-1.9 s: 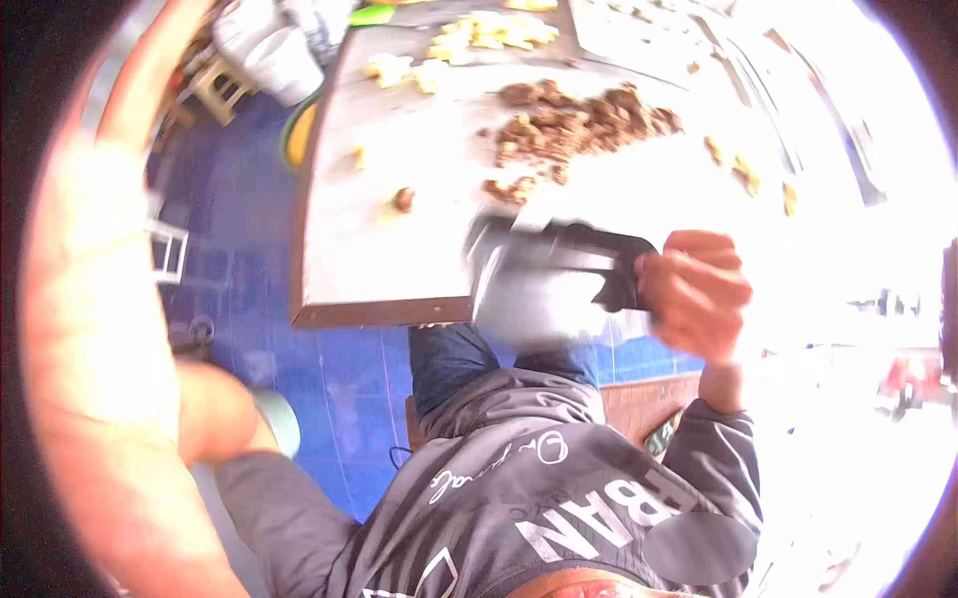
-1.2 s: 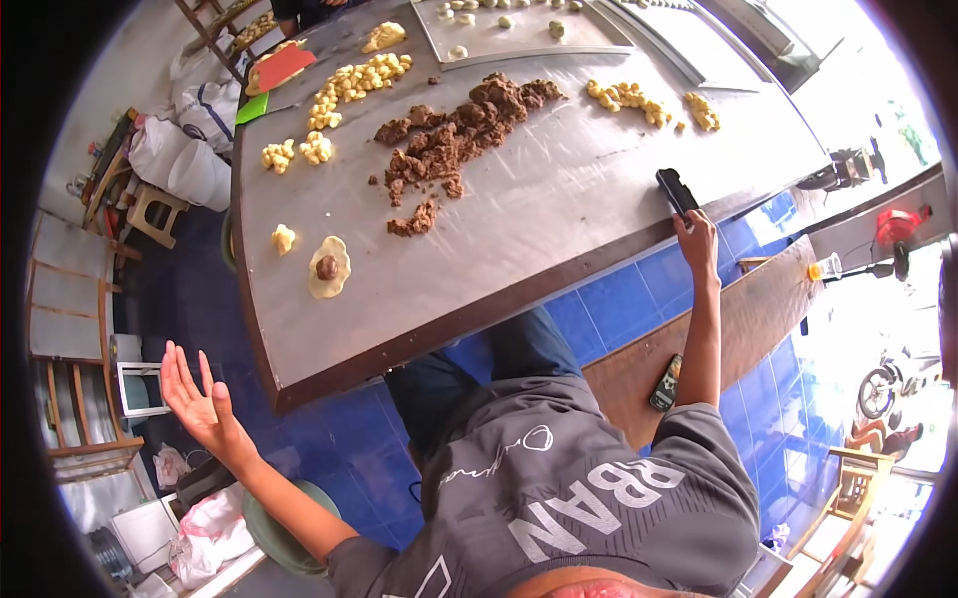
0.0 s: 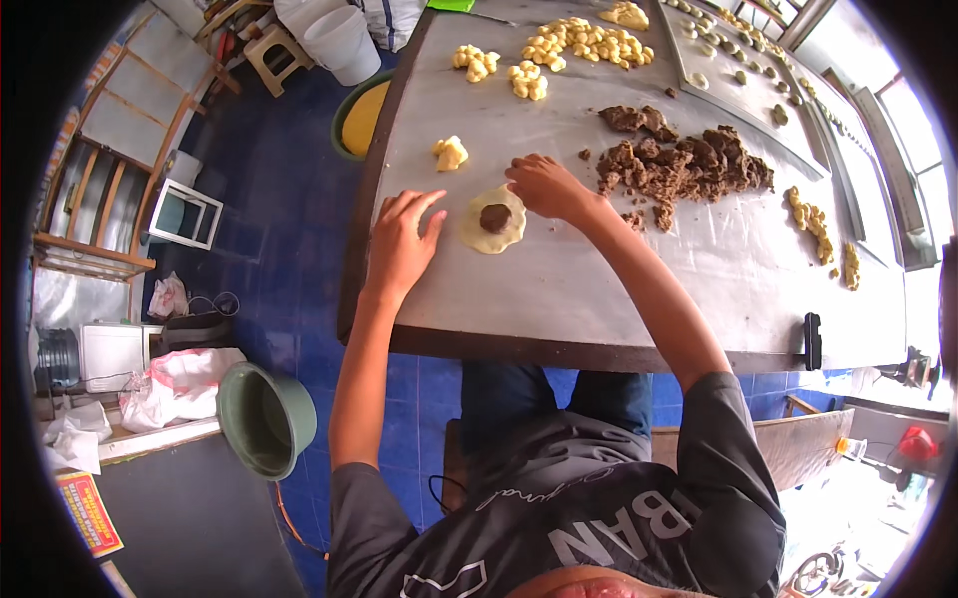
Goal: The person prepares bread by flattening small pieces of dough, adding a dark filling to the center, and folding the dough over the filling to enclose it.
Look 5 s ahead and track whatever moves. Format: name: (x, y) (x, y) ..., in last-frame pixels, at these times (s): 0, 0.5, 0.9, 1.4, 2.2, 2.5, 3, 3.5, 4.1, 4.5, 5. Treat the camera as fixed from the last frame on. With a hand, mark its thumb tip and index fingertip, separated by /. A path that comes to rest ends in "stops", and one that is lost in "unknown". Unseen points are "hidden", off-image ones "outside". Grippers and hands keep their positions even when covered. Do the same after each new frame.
dough wrapper with dark filling: (494, 220) (494, 220) (490, 224) (489, 231) (483, 228) (482, 226) (480, 231) (478, 234) (487, 230) stops
left hand: (440, 215)/(443, 193) (469, 184)/(480, 169) (483, 198)/(490, 191) (474, 231)/(482, 213) (452, 185)/(459, 174) (453, 185)/(461, 176) (459, 208)/(476, 195) (442, 213)/(467, 201) (457, 223)/(465, 213) (465, 223)/(463, 217) (468, 221)/(471, 201)
right hand: (512, 188)/(508, 181) (506, 188)/(501, 180) (500, 207)/(488, 186) (494, 257)/(487, 220) (480, 224)/(494, 205) (483, 237)/(492, 206) (489, 243)/(489, 187) (483, 247)/(474, 189) (490, 241)/(484, 186) (489, 242)/(485, 184) (487, 235)/(489, 174)

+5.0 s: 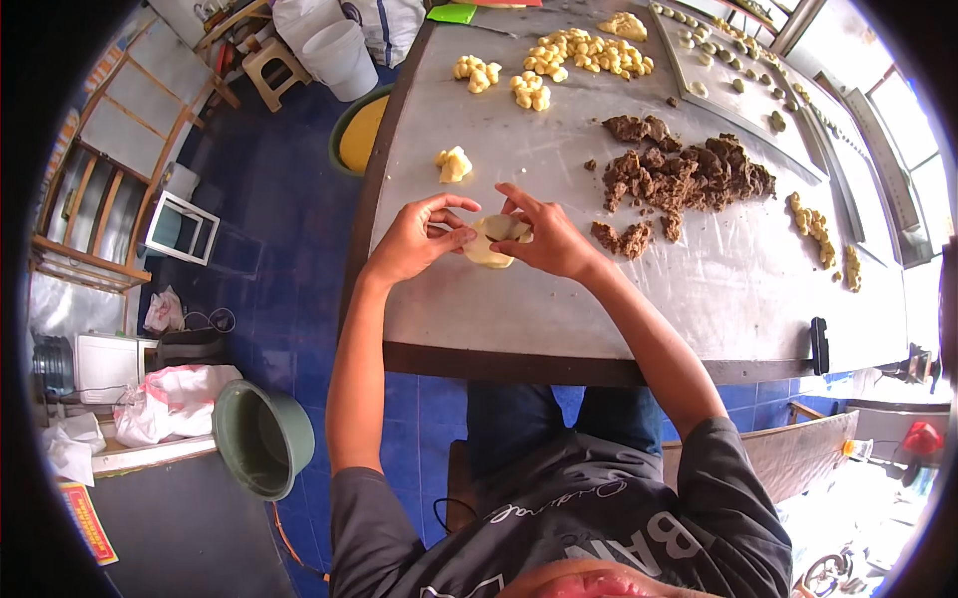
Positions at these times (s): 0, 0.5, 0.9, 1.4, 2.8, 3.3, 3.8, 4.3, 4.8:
dough wrapper with dark filling: (495, 239) (500, 206) (563, 215) (596, 171) (647, 105) (592, 143) (582, 138) (596, 165) (593, 163)
left hand: (476, 234)/(478, 214) (463, 225)/(463, 180) (538, 242)/(548, 162) (595, 196)/(588, 154) (652, 110)/(636, 73) (595, 149)/(581, 124) (578, 149)/(567, 128) (597, 169)/(588, 143) (589, 163)/(587, 144)
right hand: (495, 249)/(496, 186) (514, 232)/(485, 171) (570, 246)/(538, 145) (595, 206)/(591, 84) (687, 116)/(675, 100) (625, 155)/(622, 143) (566, 227)/(588, 150) (608, 159)/(604, 140) (589, 219)/(591, 172)

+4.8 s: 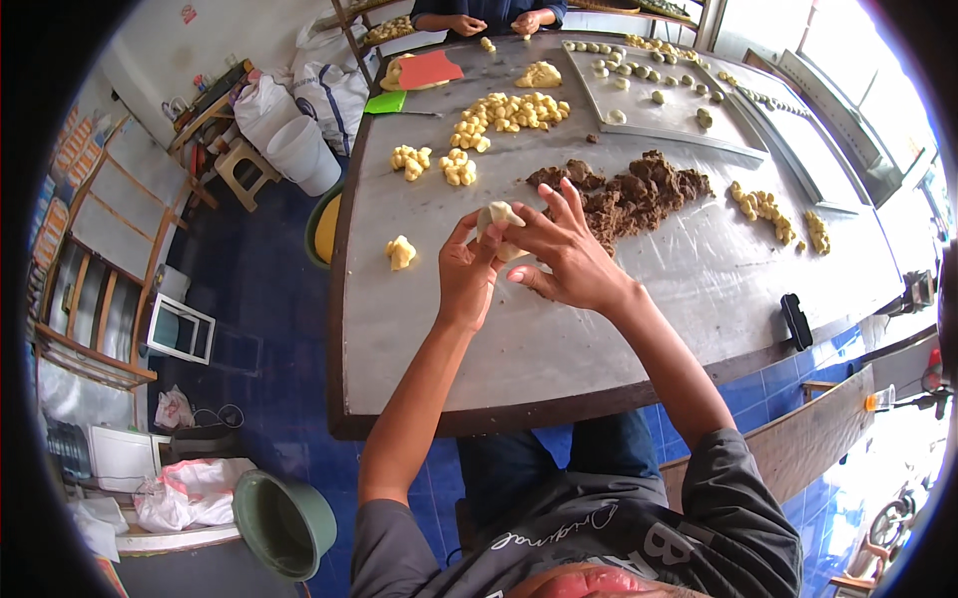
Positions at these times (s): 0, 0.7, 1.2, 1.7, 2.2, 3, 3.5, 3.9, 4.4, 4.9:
dough wrapper with dark filling: (501, 226) (504, 230) (516, 240) (526, 249) (530, 223) (525, 235) (527, 232) (537, 243) (546, 246) (547, 249)
left hand: (496, 227)/(497, 209) (485, 224)/(500, 223) (483, 220)/(510, 219) (475, 216)/(514, 210) (485, 225)/(528, 222) (523, 243)/(529, 225) (533, 250)/(523, 217) (542, 259)/(523, 205) (553, 284)/(551, 233) (542, 267)/(542, 231)
right hand: (507, 276)/(502, 235) (502, 272)/(499, 232) (515, 245)/(521, 210) (527, 257)/(525, 226) (531, 225)/(523, 208) (533, 264)/(538, 206) (540, 245)/(542, 215) (544, 256)/(534, 233) (541, 266)/(534, 235) (544, 265)/(539, 234)

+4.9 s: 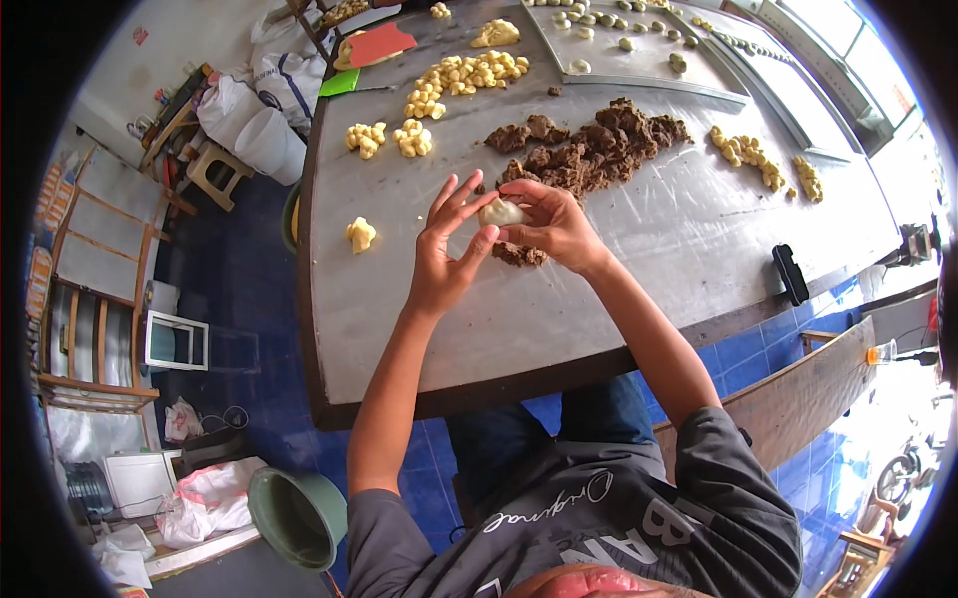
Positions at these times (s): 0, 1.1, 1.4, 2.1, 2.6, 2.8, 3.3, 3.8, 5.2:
dough wrapper with dark filling: (503, 214) (490, 218) (477, 214) (473, 213) (471, 206) (472, 210) (485, 218) (491, 217) (498, 253)
left hand: (499, 234)/(496, 195) (470, 209)/(490, 202) (472, 212)/(478, 196) (463, 209)/(466, 194) (451, 205)/(471, 188) (452, 204)/(470, 192) (464, 203)/(490, 197) (444, 202)/(492, 200) (496, 254)/(494, 220)
right hand: (500, 232)/(493, 199) (490, 238)/(503, 185) (492, 225)/(497, 209) (478, 245)/(478, 220) (467, 272)/(466, 212) (468, 275)/(465, 218) (484, 228)/(500, 180) (483, 239)/(483, 192) (487, 282)/(476, 232)

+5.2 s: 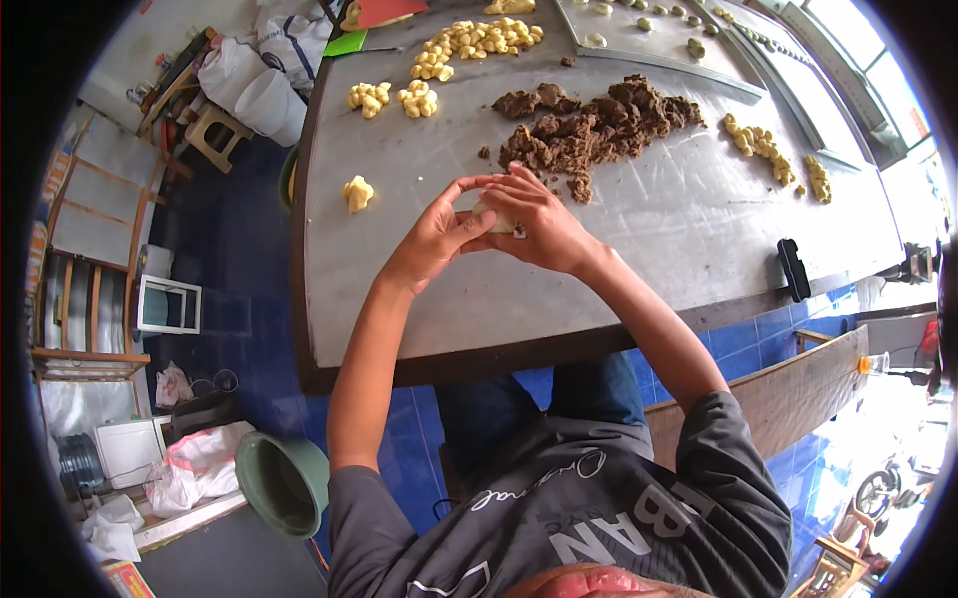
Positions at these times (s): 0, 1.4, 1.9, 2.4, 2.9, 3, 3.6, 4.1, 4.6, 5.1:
dough wrapper with dark filling: (495, 218) (496, 235) (489, 236) (421, 235) (435, 207) (433, 209) (447, 237) (443, 239) (529, 90) (586, 39)
left hand: (494, 218)/(494, 184) (497, 246)/(490, 195) (486, 237)/(493, 218) (425, 246)/(422, 216) (464, 204)/(452, 160) (460, 223)/(450, 176) (474, 291)/(448, 217) (450, 252)/(459, 214) (546, 94)/(542, 86) (616, 34)/(605, 26)
right hand: (483, 247)/(474, 195) (474, 261)/(477, 220) (478, 270)/(468, 212) (532, 248)/(553, 160) (544, 255)/(568, 166) (543, 258)/(565, 169) (542, 253)/(563, 173) (599, 257)/(631, 181) (706, 270)/(734, 243) (713, 274)/(738, 245)

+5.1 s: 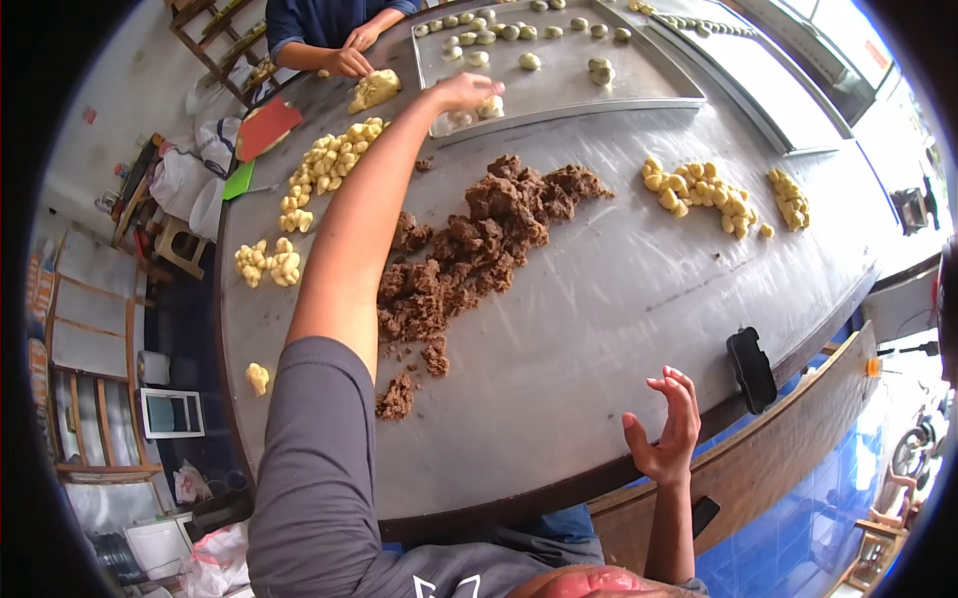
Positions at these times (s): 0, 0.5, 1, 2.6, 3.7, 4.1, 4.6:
small yellow dough piece: hidden hidden (259, 374) (309, 456) (319, 428) (312, 436) (320, 429)
left hand: (494, 91)/(485, 83) (255, 277)/(245, 240) (265, 383)/(247, 353) (313, 408)/(264, 362) (320, 364)/(271, 323) (310, 390)/(255, 353) (317, 381)/(271, 343)
right hand: (626, 416)/(657, 378) (649, 390)/(673, 357) (653, 367)/(674, 340) (650, 370)/(678, 341) (681, 369)/(724, 347) (683, 365)/(721, 348) (672, 378)/(716, 358)

